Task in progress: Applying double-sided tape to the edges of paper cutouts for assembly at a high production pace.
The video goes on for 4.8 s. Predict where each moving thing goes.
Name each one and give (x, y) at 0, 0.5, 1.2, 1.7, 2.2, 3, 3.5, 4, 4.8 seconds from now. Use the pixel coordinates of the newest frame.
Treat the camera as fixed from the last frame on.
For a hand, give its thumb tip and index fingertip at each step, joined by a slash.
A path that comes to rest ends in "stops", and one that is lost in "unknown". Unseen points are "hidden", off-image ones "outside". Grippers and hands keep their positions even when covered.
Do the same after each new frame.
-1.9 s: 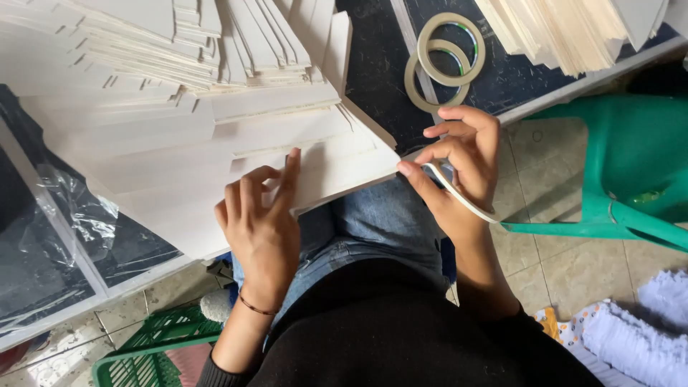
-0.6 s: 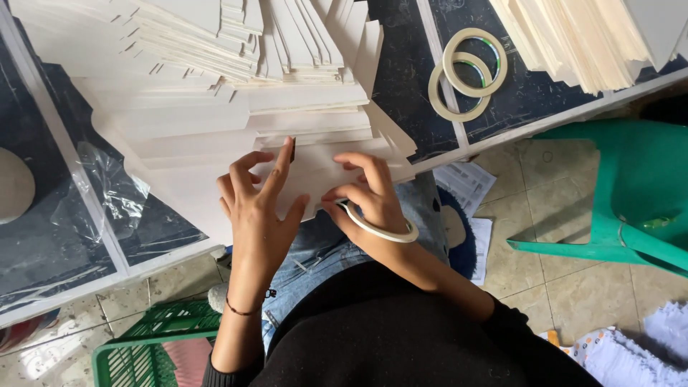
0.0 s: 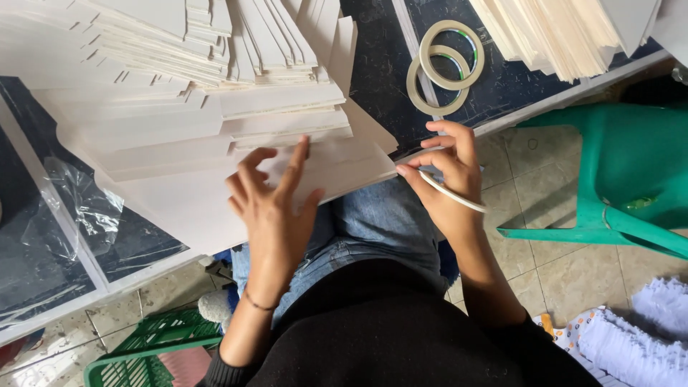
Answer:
thin white double-sided tape roll: (451, 192) (457, 192) (429, 203) (371, 224) (412, 210) (452, 192) (426, 197) (437, 193) (369, 219)
white paper cutouts: (253, 188) (252, 187) (242, 190) (241, 190) (245, 192) (251, 180) (244, 193) (244, 191) (238, 191)
left hand: (319, 196)/(304, 142) (267, 194)/(300, 148) (356, 172)/(374, 145) (282, 197)/(267, 140) (294, 202)/(270, 148) (251, 187)/(288, 136) (348, 175)/(367, 149) (323, 182)/(348, 153) (289, 199)/(259, 135)
right hand: (399, 163)/(414, 167) (396, 154)/(414, 161) (380, 161)/(383, 162) (312, 204)/(314, 203) (353, 185)/(365, 183) (393, 152)/(408, 157) (379, 159)/(384, 160) (395, 152)/(396, 142) (310, 198)/(318, 197)

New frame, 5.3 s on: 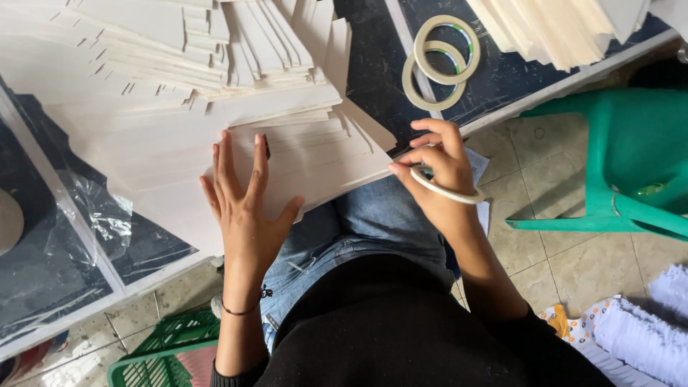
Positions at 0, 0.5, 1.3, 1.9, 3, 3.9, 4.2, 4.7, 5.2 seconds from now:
thin white double-sided tape roll: (446, 186) (462, 186) (435, 191) (374, 218) (462, 185) (429, 202) (369, 219) (425, 195) (451, 183)
white paper cutouts: (253, 188) (262, 190) (255, 193) (239, 198) (260, 187) (251, 195) (242, 198) (248, 196) (254, 195)
left hand: (301, 202)/(263, 139) (316, 195)/(331, 141) (352, 183)/(375, 148) (289, 194)/(260, 138) (274, 197)/(300, 136) (331, 185)/(366, 143) (285, 194)/(261, 138) (296, 200)/(254, 138) (370, 192)/(347, 133)
right hand: (391, 163)/(405, 165) (406, 154)/(418, 157) (386, 156)/(389, 153) (316, 205)/(322, 203) (402, 153)/(418, 157) (382, 169)/(384, 164) (310, 205)/(314, 204) (370, 171)/(382, 169) (399, 157)/(414, 162)

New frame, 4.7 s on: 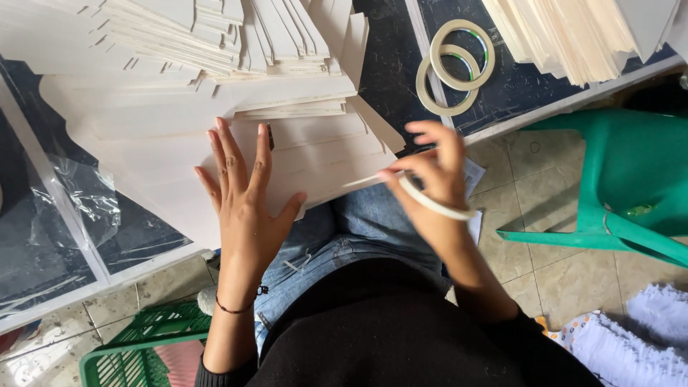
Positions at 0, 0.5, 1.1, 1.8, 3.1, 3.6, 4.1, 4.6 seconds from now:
thin white double-sided tape roll: (435, 200) (464, 190) (440, 185) (377, 220) (451, 184) (433, 201) (380, 223) (425, 208)
white paper cutouts: (253, 188) (258, 187) (254, 184) (249, 189) (259, 165) (253, 191) stops
left hand: (300, 196)/(264, 128) (376, 193)/(361, 131) (304, 176)/(347, 132) (292, 188)/(279, 128) (241, 166)/(293, 107) (359, 172)/(386, 142) (295, 188)/(280, 132) (301, 200)/(276, 136)
right hand: (380, 172)/(393, 171) (411, 159)/(427, 165) (396, 150)/(395, 152) (320, 203)/(326, 203) (389, 153)/(405, 155) (390, 162)/(394, 158) (323, 204)/(327, 203) (367, 189)/(379, 180)

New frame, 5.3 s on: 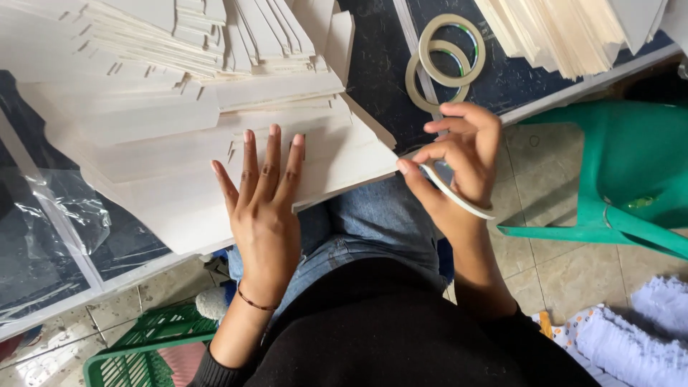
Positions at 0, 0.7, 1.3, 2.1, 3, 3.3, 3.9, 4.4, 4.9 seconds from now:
thin white double-sided tape roll: (457, 192) (424, 204) (358, 221) (445, 190) (422, 198) (415, 202) (395, 214) (446, 186) (429, 178)
white paper cutouts: (247, 185) (239, 194) (232, 192) (247, 194) (241, 193) (240, 193) (237, 192) (246, 191) (238, 170)
left hand: (264, 197)/(298, 138) (352, 178)/(378, 143) (283, 197)/(267, 136) (361, 184)/(353, 134) (348, 174)/(373, 142) (301, 178)/(327, 130) (292, 199)/(269, 138) (365, 184)/(359, 126) (229, 166)/(276, 100)
right hand: (401, 156)/(416, 163) (376, 166)/(383, 168) (299, 200)/(305, 201) (395, 163)/(405, 166) (374, 159)/(379, 159) (366, 170)/(369, 167) (335, 190)/(345, 181) (393, 160)/(409, 165) (376, 146)/(386, 149)

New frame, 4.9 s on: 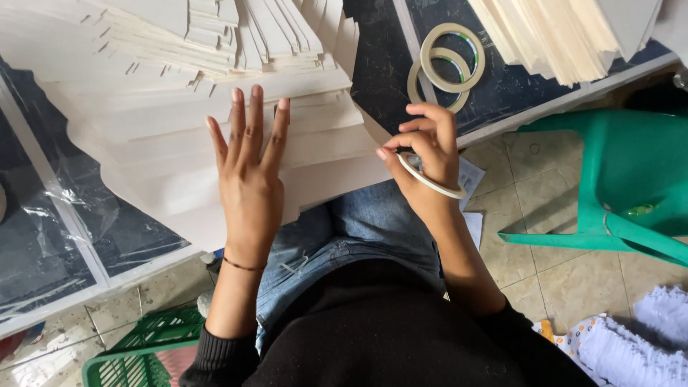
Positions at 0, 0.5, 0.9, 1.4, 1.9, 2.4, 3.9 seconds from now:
thin white double-sided tape roll: (431, 177) (432, 207) (365, 217) (384, 211) (457, 185) (477, 176) (432, 216)
white paper cutouts: (247, 167) (252, 190) (240, 188) (253, 183) (268, 178) (277, 173) (269, 181)
left hand: (237, 164)/(285, 100) (350, 170)/(382, 142) (288, 194)/(276, 136) (298, 194)/(272, 137) (320, 186)/(304, 137) (337, 174)/(353, 138) (346, 156)/(379, 122)
right hand: (380, 147)/(390, 149) (388, 168)/(390, 167) (308, 198)/(316, 198) (330, 190)/(340, 185) (402, 161)/(414, 164) (421, 137)/(432, 144) (379, 186)/(382, 176)

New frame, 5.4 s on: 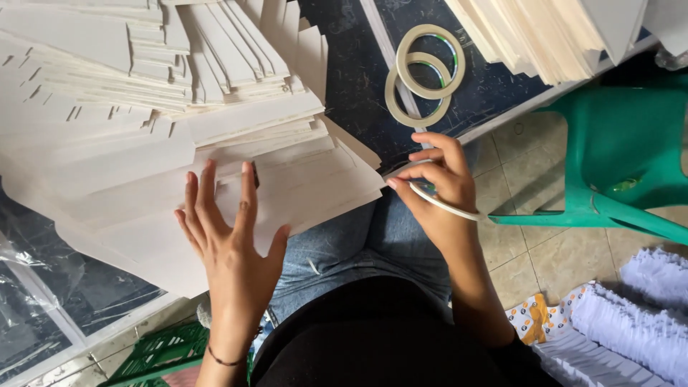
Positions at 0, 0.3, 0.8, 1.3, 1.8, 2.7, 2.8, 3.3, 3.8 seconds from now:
thin white double-sided tape roll: (446, 203) (440, 202) (452, 212) (416, 204) (410, 240) (445, 221) (445, 219) (453, 226) (426, 216)
white paper cutouts: (237, 224) (229, 230) (218, 233) (219, 221) (223, 231) (226, 226) stops
left hand: (283, 226)/(250, 167) (341, 202)/(330, 151) (285, 224)/(301, 178) (285, 215)/(310, 176) (291, 203)/(316, 164) (287, 231)/(219, 178) (286, 234)/(221, 180) (281, 231)/(312, 177) (268, 220)/(296, 167)
right hand: (389, 178)/(399, 180) (384, 180)/(400, 180) (390, 174)/(402, 177) (362, 178)/(365, 178) (360, 206)/(359, 202) (388, 193)/(400, 193) (391, 192)/(401, 193) (398, 189)/(415, 195) (379, 180)/(378, 183)

